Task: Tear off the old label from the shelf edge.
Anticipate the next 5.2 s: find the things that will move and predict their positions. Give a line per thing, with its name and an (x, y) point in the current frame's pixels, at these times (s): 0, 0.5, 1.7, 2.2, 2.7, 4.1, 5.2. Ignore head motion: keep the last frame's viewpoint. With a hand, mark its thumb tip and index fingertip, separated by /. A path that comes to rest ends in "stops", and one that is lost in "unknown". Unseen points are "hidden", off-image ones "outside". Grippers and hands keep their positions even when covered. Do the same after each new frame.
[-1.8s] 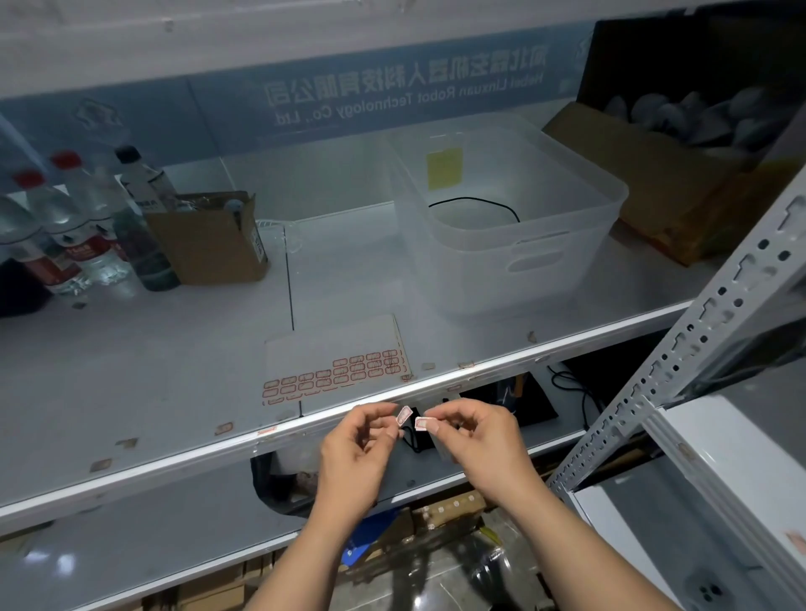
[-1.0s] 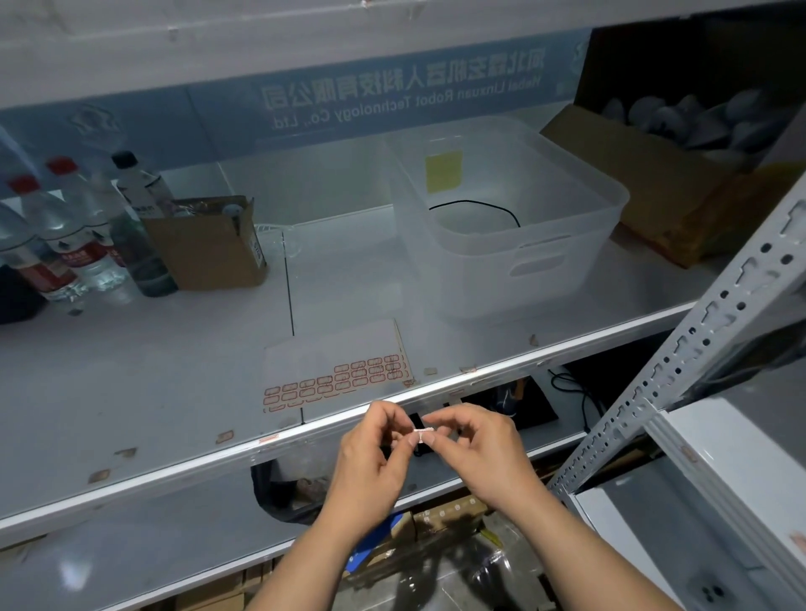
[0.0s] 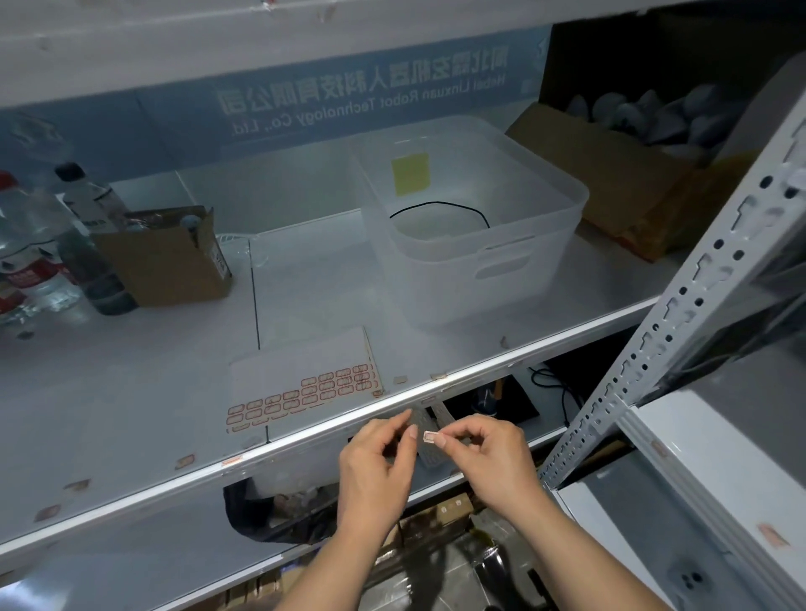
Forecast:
small stack of used red-bordered labels: (431, 437) (447, 440) (435, 432) (399, 423) stops
left hand: (414, 429)/(413, 409) (433, 442)/(420, 399) (429, 435)/(434, 431) (393, 428)/(394, 423) (386, 429)/(387, 422) stops
right hand: (434, 435)/(435, 429) (452, 439)/(456, 443) (440, 431)/(435, 427) (441, 416)/(438, 398) (438, 415)/(434, 396) (424, 403)/(432, 403) (422, 402)/(420, 401)

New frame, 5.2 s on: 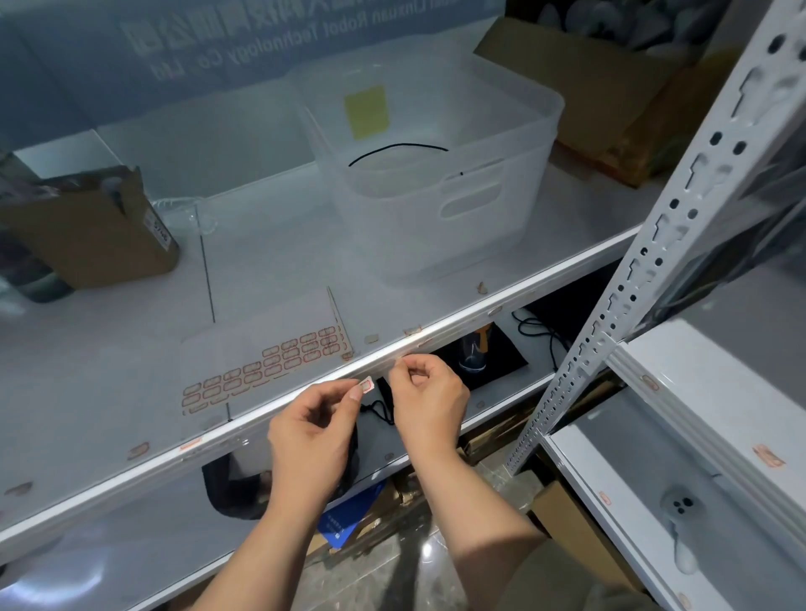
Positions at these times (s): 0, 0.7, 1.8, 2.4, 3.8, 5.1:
small stack of used red-bordered labels: (365, 384) (364, 380) (366, 383) (364, 383) (373, 384) (413, 354)
used red-bordered label: (403, 355) (400, 357) (404, 360) (405, 360) (377, 380) hidden
left hand: (355, 391)/(356, 385) (353, 386)/(355, 380) (356, 388)/(360, 383) (355, 388)/(357, 377) (366, 397)/(368, 383) (403, 364)/(405, 359)
right hand: (398, 360)/(395, 360) (397, 357)/(398, 364) (407, 368)/(404, 367) (407, 363)/(404, 364) (372, 387)/(369, 387) (494, 319)/(490, 329)

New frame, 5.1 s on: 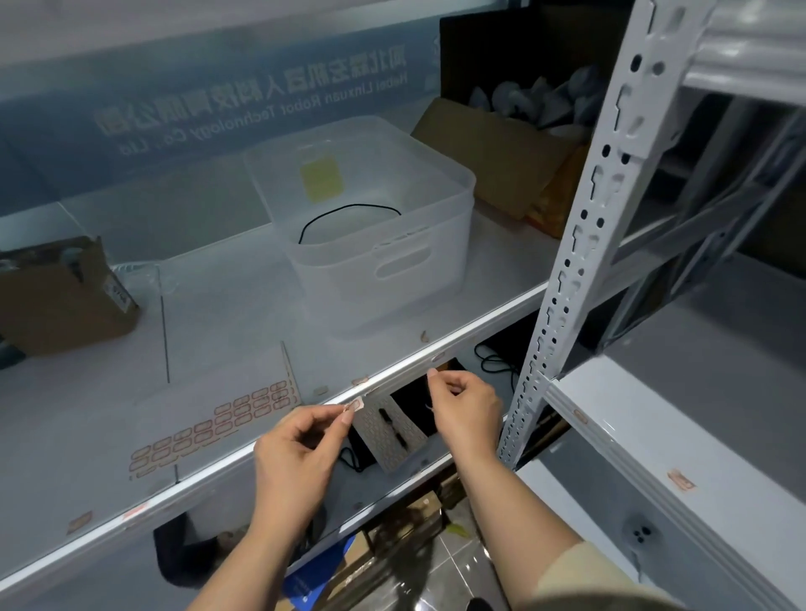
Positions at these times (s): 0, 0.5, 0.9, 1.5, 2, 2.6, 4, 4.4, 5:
small stack of used red-bordered labels: (355, 404) (360, 387) (361, 386) (358, 382) (354, 385) (266, 432) (134, 514) (128, 514) (134, 511)
used red-bordered label: (438, 363) (438, 363) (438, 356) (438, 358) (404, 372) (264, 426) hidden hidden hidden
left hand: (346, 415)/(348, 410) (352, 398)/(355, 391) (353, 397)/(356, 389) (352, 395)/(353, 387) (350, 403)/(352, 389) (266, 443)/(261, 425) (130, 514)/(122, 514) (125, 511)/(109, 522) (123, 514)/(108, 522)
right hand: (435, 365)/(433, 375) (434, 358)/(434, 365) (435, 364)/(432, 364) (440, 369)/(437, 369) (408, 382)/(404, 385) (278, 433)/(270, 434) (122, 519)/(142, 509) (123, 516)/(138, 507) (146, 503)/(147, 506)

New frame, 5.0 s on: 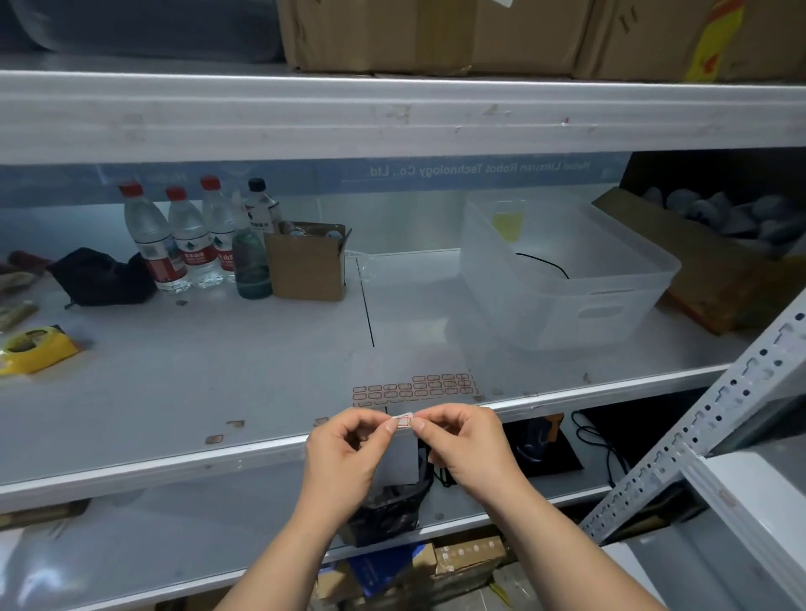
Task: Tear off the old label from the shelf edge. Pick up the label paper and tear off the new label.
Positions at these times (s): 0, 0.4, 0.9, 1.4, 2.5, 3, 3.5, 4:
small stack of used red-bordered labels: (403, 421) (394, 428) (375, 472) hidden hidden hidden hidden hidden
white sheet of red-bordered labels: (412, 374) (412, 374) (412, 374) (412, 374) (412, 374) (410, 374) (408, 390) (433, 382)
left hand: (392, 421)/(394, 420) (383, 431)/(385, 431) (366, 474)/(373, 479) (368, 473)/(367, 487) (378, 395)/(372, 384) (400, 405)/(389, 378) (397, 429)/(386, 421) (391, 388)/(388, 390)
right hand: (410, 418)/(409, 421) (421, 415)/(418, 419) (427, 426)/(426, 437) (439, 425)/(436, 432) (434, 397)/(449, 393) (424, 428)/(428, 385) (438, 417)/(437, 394) (484, 341)/(429, 392)

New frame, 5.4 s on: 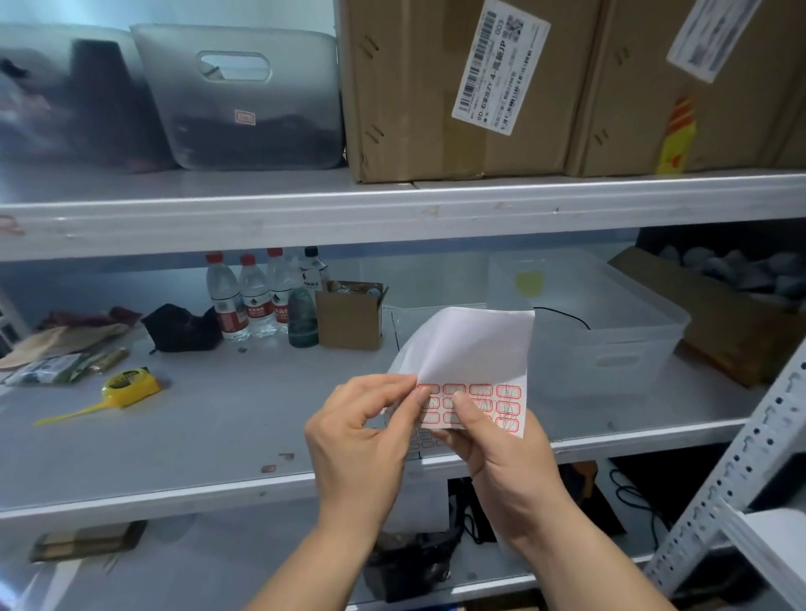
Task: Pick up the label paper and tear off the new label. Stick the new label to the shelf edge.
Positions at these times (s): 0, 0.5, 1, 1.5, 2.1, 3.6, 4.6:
white sheet of red-bordered labels: (469, 369) (481, 364) (486, 367) (485, 367) (472, 348) (481, 350) (612, 296)
new red-bordered label: (428, 389) (428, 389) (458, 388) (440, 337) (416, 227) (400, 218) (400, 219)
left hand: (420, 390)/(419, 382) (440, 385)/(436, 376) (446, 393)/(446, 402) (429, 346)/(426, 349) (407, 231)/(401, 236) (404, 227)/(391, 235) (559, 314)/(555, 300)
right hand: (456, 390)/(444, 373) (475, 390)/(458, 376) (474, 391)/(463, 389) (479, 389)/(471, 383) (473, 371)/(479, 363) (487, 371)/(489, 368) (591, 320)/(561, 311)

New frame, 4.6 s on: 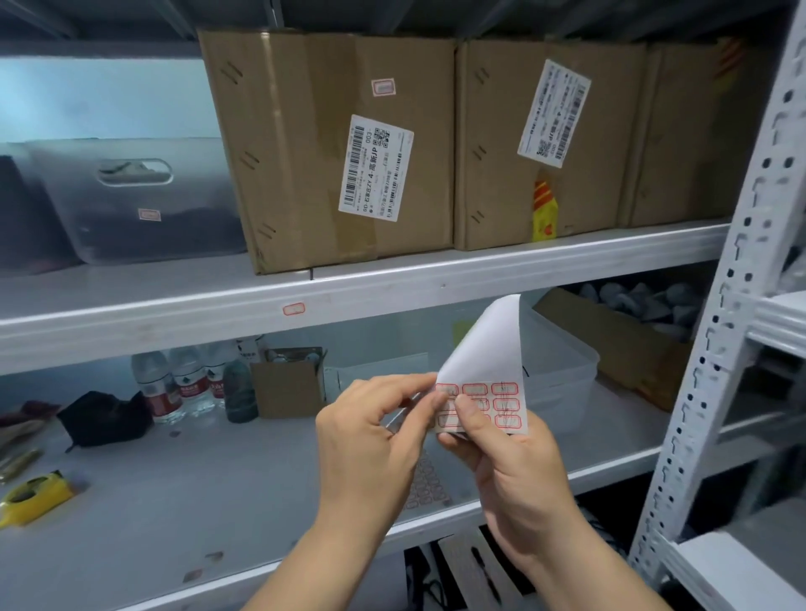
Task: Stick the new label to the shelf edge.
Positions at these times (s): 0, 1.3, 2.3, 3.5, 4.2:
white sheet of red-bordered labels: (485, 369) (501, 352) (495, 348) (481, 356) (486, 358)
new red-bordered label: hidden (465, 368) (465, 366) (429, 298) (427, 288)
left hand: (438, 392)/(435, 378) (452, 371)/(456, 362) (452, 366)/(457, 367) (427, 299)/(423, 303) (422, 284)/(419, 293)
right hand: (460, 399)/(441, 388) (490, 372)/(460, 370) (488, 369)/(462, 370) (495, 365)/(473, 369) (498, 369)/(477, 372)

